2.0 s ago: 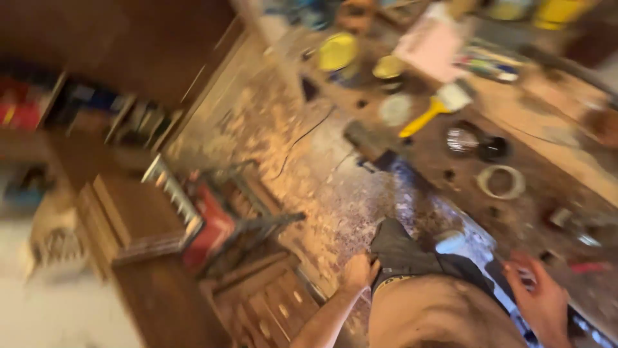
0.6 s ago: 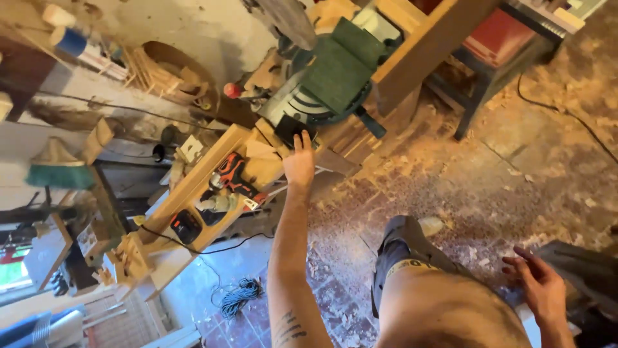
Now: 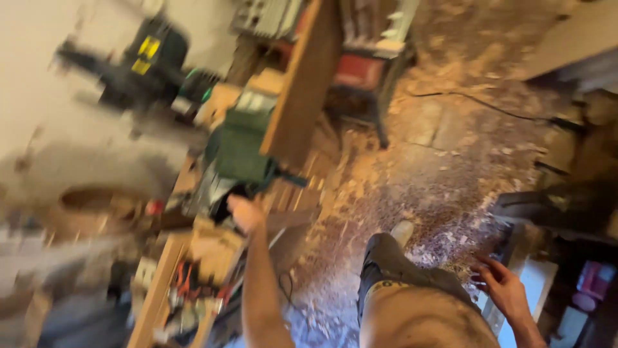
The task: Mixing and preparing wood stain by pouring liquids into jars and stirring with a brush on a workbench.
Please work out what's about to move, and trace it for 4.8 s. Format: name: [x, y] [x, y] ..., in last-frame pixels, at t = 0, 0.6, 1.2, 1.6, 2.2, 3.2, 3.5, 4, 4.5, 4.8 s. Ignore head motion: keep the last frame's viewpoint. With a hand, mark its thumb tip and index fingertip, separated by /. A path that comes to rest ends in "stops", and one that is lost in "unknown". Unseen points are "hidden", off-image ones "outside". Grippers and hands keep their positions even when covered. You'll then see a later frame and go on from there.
left hand: [261, 197]/[235, 197] outside/[615, 337] outside outside outside outside outside outside outside outside
right hand: [482, 265]/[477, 258] outside outside outside outside outside outside outside outside outside

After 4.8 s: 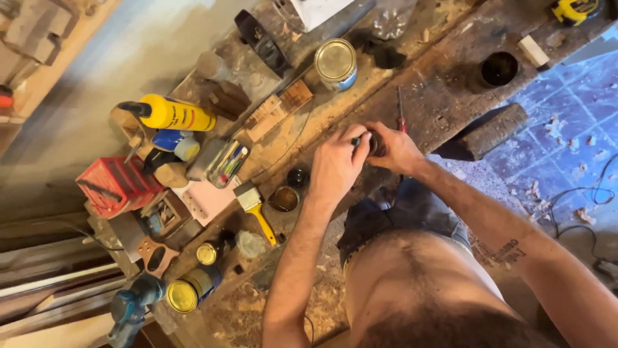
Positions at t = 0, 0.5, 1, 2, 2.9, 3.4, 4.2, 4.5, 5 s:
long thin black-handled brush: [355, 141] [357, 141] [361, 144] [366, 145] [358, 147] [358, 144] [368, 148] [371, 143] [367, 147]
left hand: [369, 142]/[368, 142] [372, 139]/[368, 136] [374, 138]/[370, 137] [377, 141]/[372, 143] [374, 142]/[370, 138] [374, 138]/[371, 135] [378, 143]/[373, 143] [384, 145]/[378, 143] [379, 149]/[373, 148]

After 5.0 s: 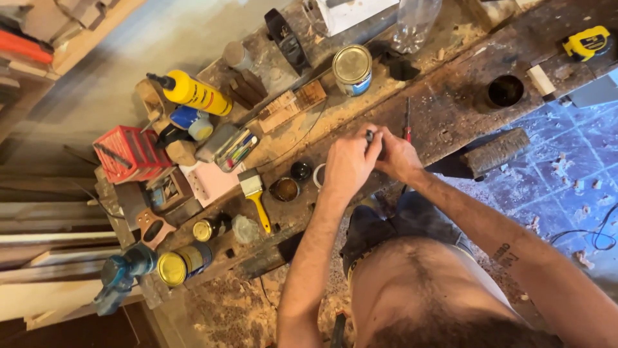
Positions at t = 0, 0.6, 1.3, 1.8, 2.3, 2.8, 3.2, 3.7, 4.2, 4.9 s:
long thin black-handled brush: [370, 135] [364, 132] [368, 122] [395, 114] [406, 100] [410, 89] [428, 90] [438, 82] [458, 81] [479, 93]
wide yellow-handled paintbrush: [255, 196] [255, 196] [255, 196] [253, 196] [251, 186] [342, 152] [345, 157] [356, 154] [333, 163] [346, 161]
clear glass jar: [381, 151] [379, 151] [374, 148] stops
left hand: [381, 138]/[375, 138] [372, 136]/[367, 136] [360, 152]/[349, 130] [250, 209]/[255, 228] [257, 208]/[248, 210] [312, 183]/[309, 167] [315, 181]/[315, 167] [325, 183]/[323, 167] [307, 185]/[308, 174] [324, 179]/[322, 171]
right hand: [367, 165]/[373, 134] [367, 166]/[376, 138] [369, 140]/[372, 132] [370, 134]/[388, 137] [376, 124]/[390, 121] [376, 115]/[384, 107] [390, 108]/[405, 105] [401, 96]/[418, 108] [436, 75]/[463, 99] [474, 79]/[468, 90]

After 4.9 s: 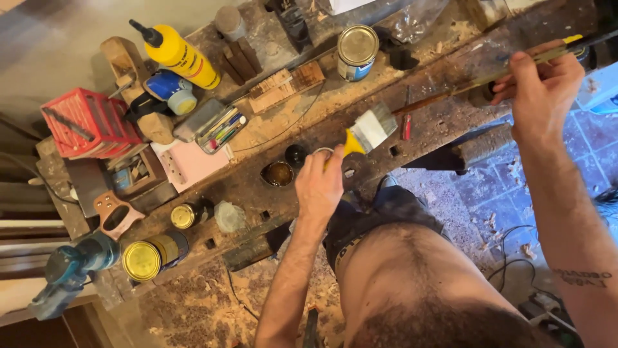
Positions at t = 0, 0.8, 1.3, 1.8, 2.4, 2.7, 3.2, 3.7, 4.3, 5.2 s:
long thin black-handled brush: [507, 72] [489, 88] [516, 97] [469, 64] [470, 39] [441, 73] [385, 119] stops
wide yellow-handled paintbrush: [358, 140] [341, 145] [281, 162] [265, 191] [257, 209] [238, 205] [234, 181] stops
clear glass jar: [374, 129] [374, 129] [374, 129] [374, 129] [374, 129] [374, 129] [368, 128] [342, 151] [249, 223] [240, 210]
small spouted cup: [277, 174] [277, 174] [277, 174] [277, 174] [277, 174] [277, 174] [277, 174] [277, 174] [277, 174] [271, 188]
left hand: [341, 156]/[340, 148] [326, 166]/[328, 159] [282, 184]/[284, 176] [269, 209]/[269, 206] [267, 227]/[262, 226] [249, 218]/[244, 220] [244, 195]/[235, 200] [295, 194]/[270, 176] [253, 223]/[222, 218] [232, 227]/[206, 206]
right hand: [514, 54]/[508, 64] [511, 68]/[520, 70] [508, 99]/[515, 90] [458, 102]/[447, 84] [453, 101]/[443, 74] [441, 119]/[446, 88] [352, 146]/[368, 111] [319, 165]/[330, 136] [272, 199]/[245, 162] [255, 205]/[250, 171]

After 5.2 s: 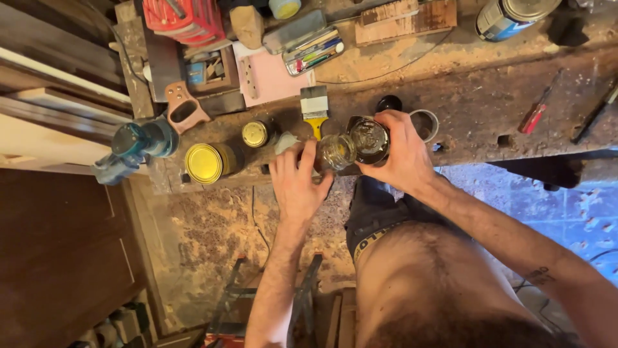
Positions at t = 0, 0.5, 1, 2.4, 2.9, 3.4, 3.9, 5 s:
clear glass jar: [331, 154] [325, 154] [324, 158] [327, 151] [327, 152] [309, 161] [304, 178] [474, 116]
round black lid: [389, 104] [389, 104] [389, 104] [389, 104] [389, 104] [389, 104] [389, 104] [490, 130]
left hand: [325, 171]/[314, 140] [319, 172]/[315, 139] [318, 176]/[319, 140] [319, 173]/[321, 137] [335, 171]/[316, 136] [336, 173]/[302, 145] [337, 186]/[301, 164] [488, 129]/[484, 89]
right hand: [364, 156]/[379, 118] [363, 161]/[383, 124] [363, 165]/[382, 130] [364, 163]/[385, 125] [365, 161]/[386, 120] [360, 152]/[376, 115] [360, 159]/[366, 112] [485, 147]/[515, 112]

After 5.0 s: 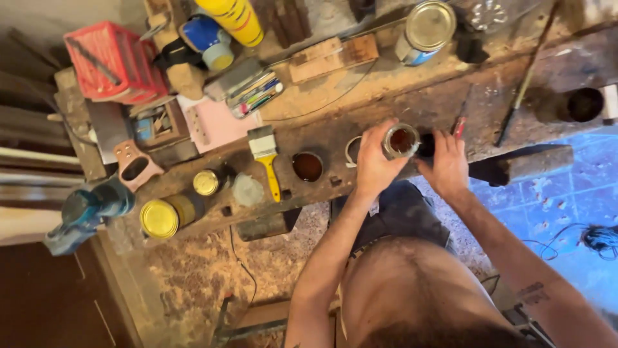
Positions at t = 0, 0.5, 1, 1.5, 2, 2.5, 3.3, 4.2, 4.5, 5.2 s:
clear glass jar: [400, 141] [406, 129] [406, 129] [406, 129] [406, 129] [406, 129] [406, 129] hidden hidden [412, 134]
pale translucent piece of plastic: [248, 189] [248, 189] [241, 194] [291, 208] [400, 197] [419, 168] [434, 157] [431, 124] [427, 127] [423, 124]
left hand: [409, 154]/[396, 122] [400, 155]/[373, 121] [238, 200]/[225, 206] [282, 212]/[277, 214] [379, 211]/[391, 216] [400, 163]/[400, 171] [412, 138]/[411, 142] [412, 104]/[404, 111] [409, 105]/[403, 115] [402, 110]/[394, 119]
right hand: [420, 164]/[436, 131] [420, 180]/[436, 149] [382, 210]/[378, 202] [356, 209]/[350, 187] [410, 179]/[408, 179] [437, 159]/[434, 158] [448, 142]/[441, 148] [446, 112]/[442, 119] [439, 113]/[436, 122] [402, 141]/[419, 106]

